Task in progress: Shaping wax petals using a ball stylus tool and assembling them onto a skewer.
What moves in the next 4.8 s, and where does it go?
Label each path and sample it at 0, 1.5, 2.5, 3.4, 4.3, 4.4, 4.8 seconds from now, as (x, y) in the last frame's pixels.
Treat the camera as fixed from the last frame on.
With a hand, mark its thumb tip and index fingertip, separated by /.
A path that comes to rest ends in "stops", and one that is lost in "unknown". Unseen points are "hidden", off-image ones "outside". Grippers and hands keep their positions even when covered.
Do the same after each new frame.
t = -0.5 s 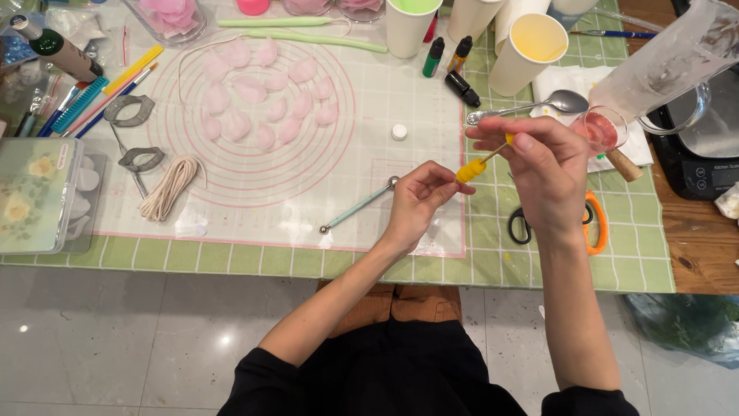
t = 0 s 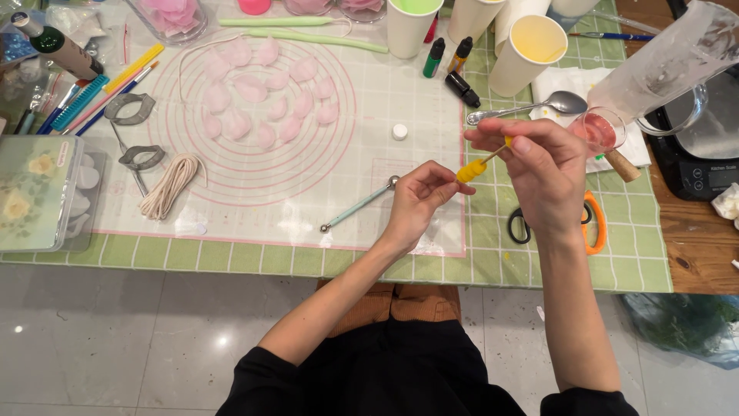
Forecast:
wooden skewer with yellow wax: (473, 169) (470, 163) (475, 165) (479, 168) (484, 153) (485, 146) (487, 155)
left hand: (456, 185)/(454, 185) (453, 184)/(454, 180) (453, 184)/(452, 181) (451, 181)/(450, 180) (461, 178)/(465, 175) (465, 176)/(470, 172) (456, 158)/(441, 135)
right hand: (520, 141)/(503, 129) (465, 178)/(465, 136) (471, 175)/(472, 152) (478, 170)/(475, 154) (556, 131)/(546, 126) (519, 155)/(523, 128) (493, 175)/(488, 158)

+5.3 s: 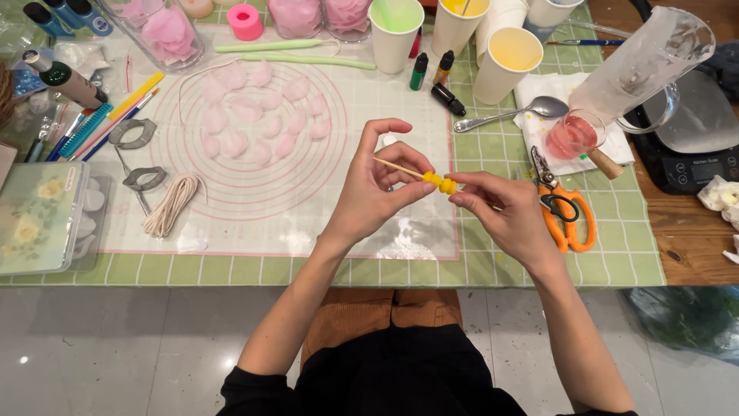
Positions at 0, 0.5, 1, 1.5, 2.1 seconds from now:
wooden skewer with yellow wax: (435, 180) (439, 190) (444, 193) (448, 196) (459, 206)
left hand: (430, 188)/(411, 131) (432, 192)/(416, 143) (433, 191)/(419, 144) (444, 219)/(453, 172) (462, 222)/(454, 195)
right hand: (456, 198)/(451, 177) (457, 203)/(454, 182) (461, 203)/(458, 183) (463, 209)/(454, 196) (467, 207)/(447, 192)

